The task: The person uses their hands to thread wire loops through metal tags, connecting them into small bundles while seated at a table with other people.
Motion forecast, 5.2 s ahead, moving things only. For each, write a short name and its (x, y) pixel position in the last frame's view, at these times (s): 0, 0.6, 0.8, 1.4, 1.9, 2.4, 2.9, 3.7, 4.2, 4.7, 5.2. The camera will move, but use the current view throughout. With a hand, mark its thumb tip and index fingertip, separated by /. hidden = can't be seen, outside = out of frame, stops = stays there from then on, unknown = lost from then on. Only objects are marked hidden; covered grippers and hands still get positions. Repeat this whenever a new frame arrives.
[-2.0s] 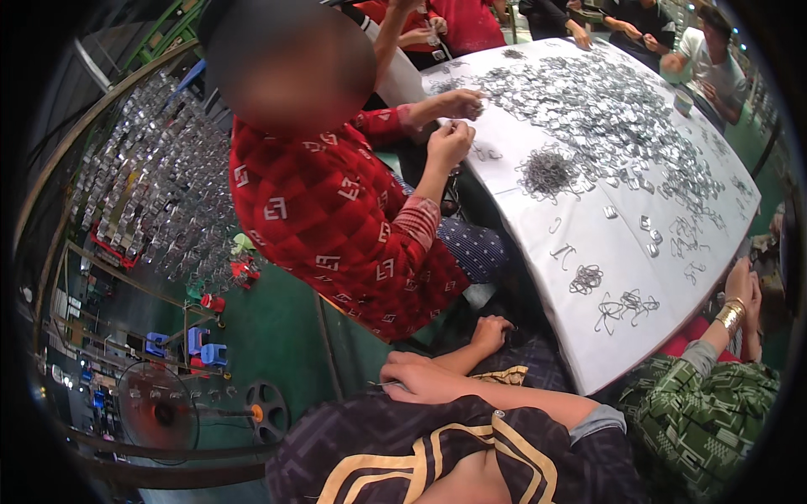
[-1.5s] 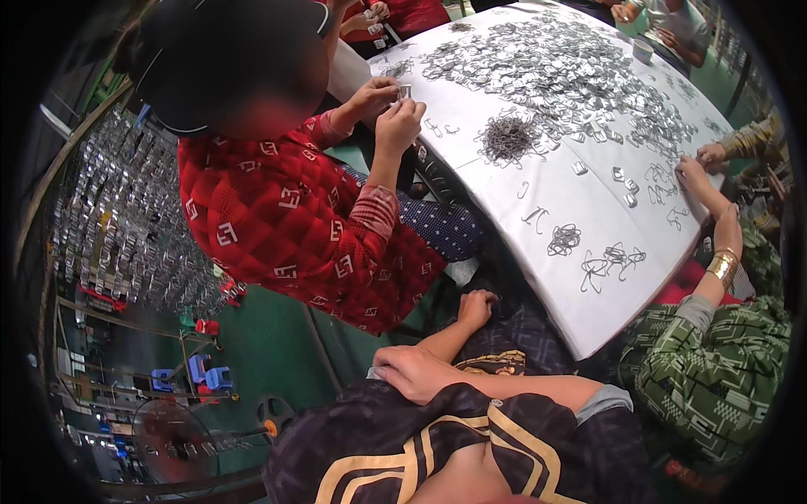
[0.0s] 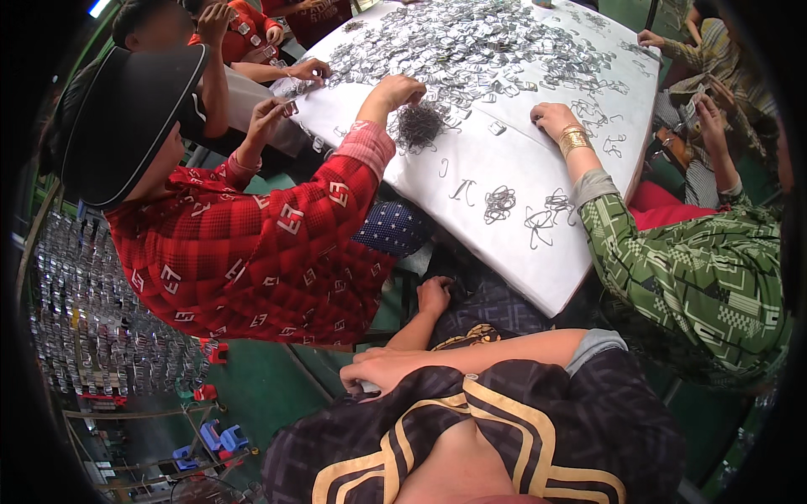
right hand: (364, 411)/(347, 389) (366, 408)/(363, 387) (366, 412)/(357, 388) (365, 409)/(358, 388) (372, 406)/(356, 379) (377, 407)/(359, 382) (381, 405)/(347, 382) (383, 396)/(363, 379) (446, 203)/(444, 188) (501, 93)/(504, 86) (514, 102)/(518, 100)

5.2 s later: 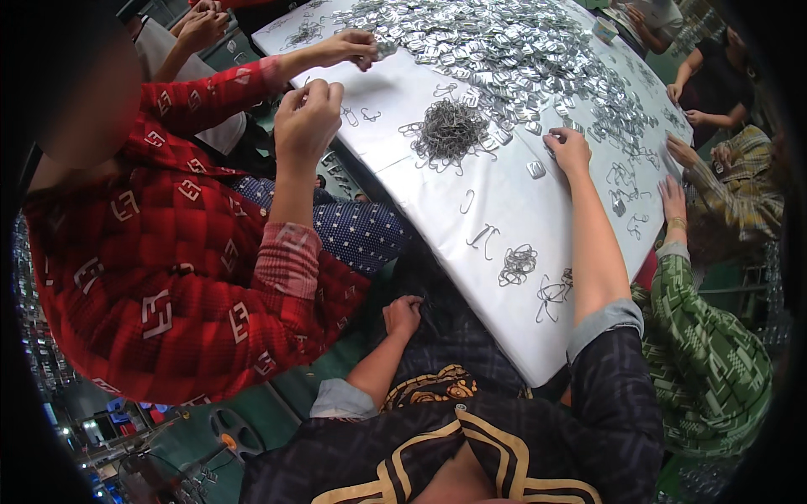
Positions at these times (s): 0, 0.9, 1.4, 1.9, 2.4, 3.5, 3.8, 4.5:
right hand: (549, 137)/(553, 135) (468, 155)/(477, 143) (497, 145)/(505, 139) (490, 145)/(499, 135) (526, 179)/(535, 166) (478, 108)/(488, 102) (487, 115)/(493, 109) (479, 116)/(486, 110)

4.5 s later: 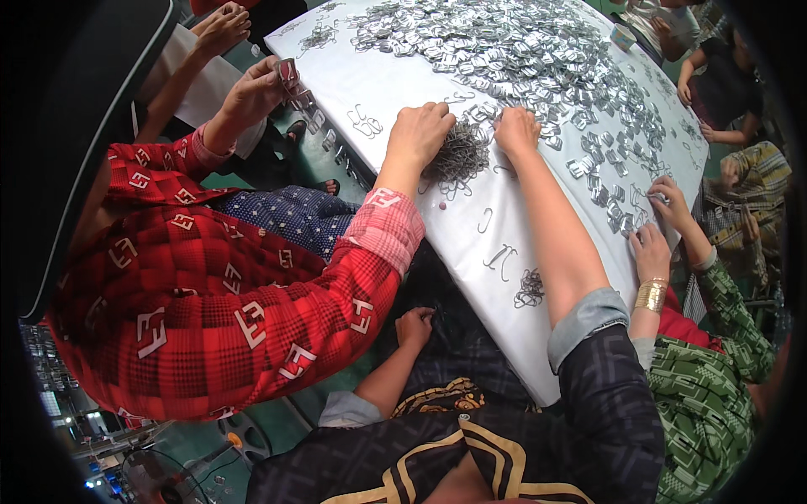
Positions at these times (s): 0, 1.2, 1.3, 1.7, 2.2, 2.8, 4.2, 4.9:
bunch of silver metal tags: hidden hidden hidden hidden hidden (519, 111) (517, 96) (548, 170)
right hand: (495, 128)/(503, 121) (519, 155)/(522, 158) (517, 155)/(520, 159) (539, 171)/(545, 165) (466, 142)/(500, 126) (494, 118)/(500, 105) (490, 101)/(502, 81) (540, 146)/(551, 139)

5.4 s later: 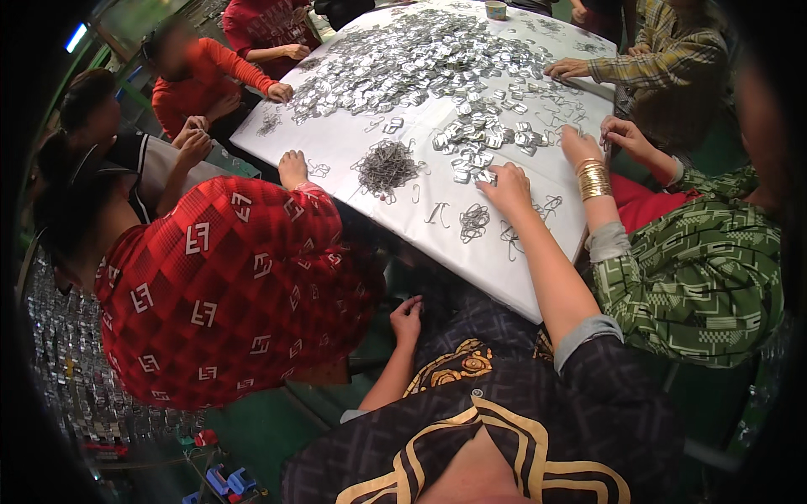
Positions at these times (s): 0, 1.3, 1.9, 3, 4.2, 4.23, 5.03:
silver metal tag: (487, 176) (438, 273) (437, 284) (446, 301) (465, 285) (462, 283) (449, 288)
left hand: (419, 304)/(418, 298) (438, 292)/(421, 266) (438, 302)/(431, 275) (416, 190)/(417, 195) (443, 279)/(442, 276) (445, 283)/(443, 280) (437, 284)/(439, 282)
right hand: (478, 185)/(488, 172) (443, 279)/(436, 268) (443, 282)/(438, 279) (450, 307)/(449, 298) (464, 292)/(465, 284) (464, 291)/(465, 284) (467, 259)/(472, 251)

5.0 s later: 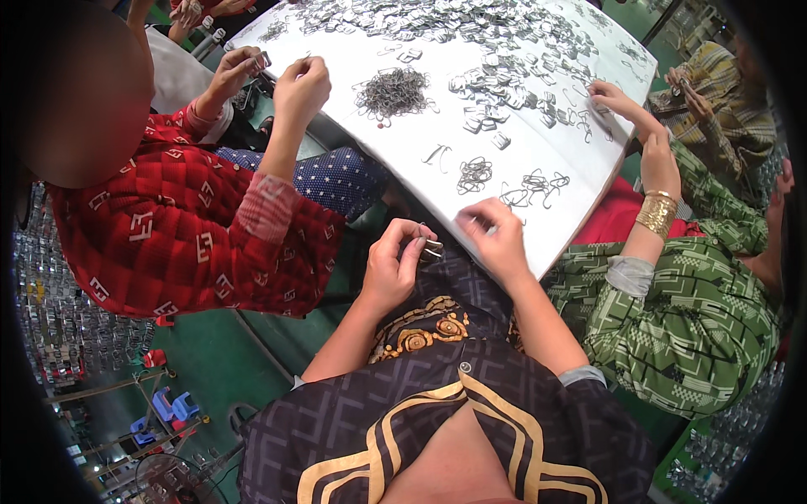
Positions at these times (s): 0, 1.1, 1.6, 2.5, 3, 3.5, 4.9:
silver metal tag: hidden (428, 205) (438, 211) (423, 233) (432, 236) stops
left hand: (420, 240)/(423, 238) (412, 231)/(412, 227) (421, 233)/(421, 228) (417, 250)/(414, 242) (401, 270)/(394, 254) (403, 274)/(399, 261) (394, 233)/(388, 228)
right hand: (459, 220)/(466, 212) (439, 199)/(432, 185) (443, 220)/(442, 194) (436, 234)/(427, 223) (442, 234)/(433, 224) (437, 237)/(428, 226) (435, 235)/(428, 226)

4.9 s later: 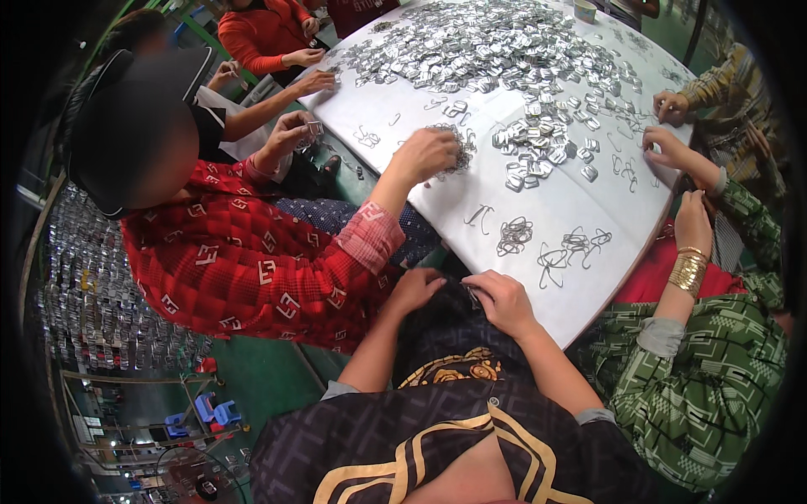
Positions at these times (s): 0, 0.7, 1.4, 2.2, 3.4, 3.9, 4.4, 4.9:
wire loop: hidden hidden hidden hidden (449, 222) (442, 217) (457, 282) (464, 276)
left hand: (444, 284)/(440, 278) (476, 172)/(474, 163) (463, 142)/(465, 142) (485, 185)/(483, 187) (444, 220)/(445, 218) (445, 219)/(445, 218) (456, 283)/(453, 281) (461, 279)/(460, 277)

